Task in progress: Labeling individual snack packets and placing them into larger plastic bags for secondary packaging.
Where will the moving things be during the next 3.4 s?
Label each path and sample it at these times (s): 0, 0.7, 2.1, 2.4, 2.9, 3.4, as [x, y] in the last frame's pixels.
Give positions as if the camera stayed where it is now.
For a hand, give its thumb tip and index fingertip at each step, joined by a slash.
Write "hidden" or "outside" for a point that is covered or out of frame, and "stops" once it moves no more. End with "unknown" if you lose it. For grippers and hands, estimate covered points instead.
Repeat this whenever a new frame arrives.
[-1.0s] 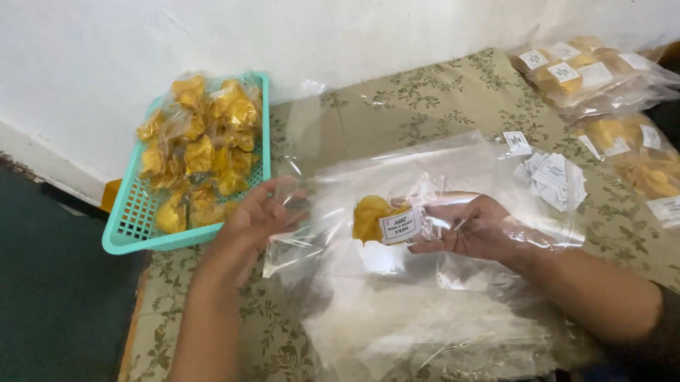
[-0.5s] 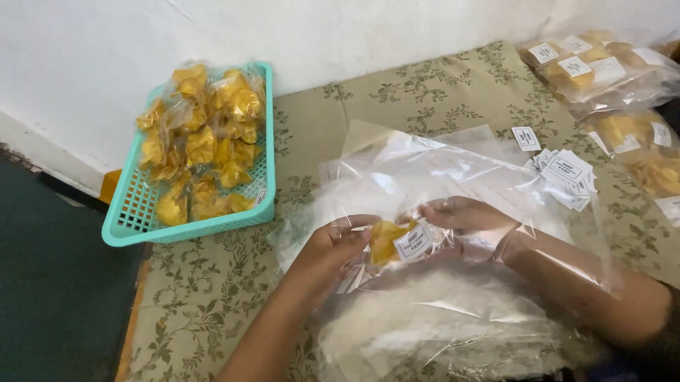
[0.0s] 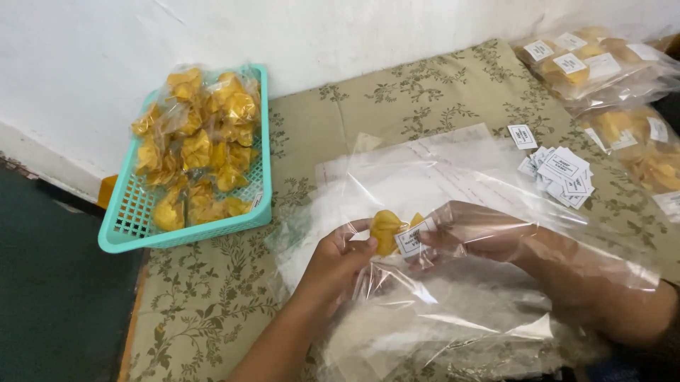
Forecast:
labeled yellow snack packet: [399, 235] [396, 252] [370, 238] [350, 238] [363, 251] [363, 252]
large clear plastic bag: [478, 271] [472, 284] [468, 283] [449, 276] [450, 270] [451, 268]
left hand: [372, 240]/[370, 224] [354, 230]/[366, 217] [374, 246]/[375, 240] [350, 242]/[324, 227] [381, 265]/[358, 226] [373, 262]/[353, 212]
right hand: [446, 218]/[423, 229] [418, 258]/[407, 280] [410, 240]/[397, 257] [459, 238]/[436, 242] [553, 144]/[542, 164] [543, 153]/[567, 159]

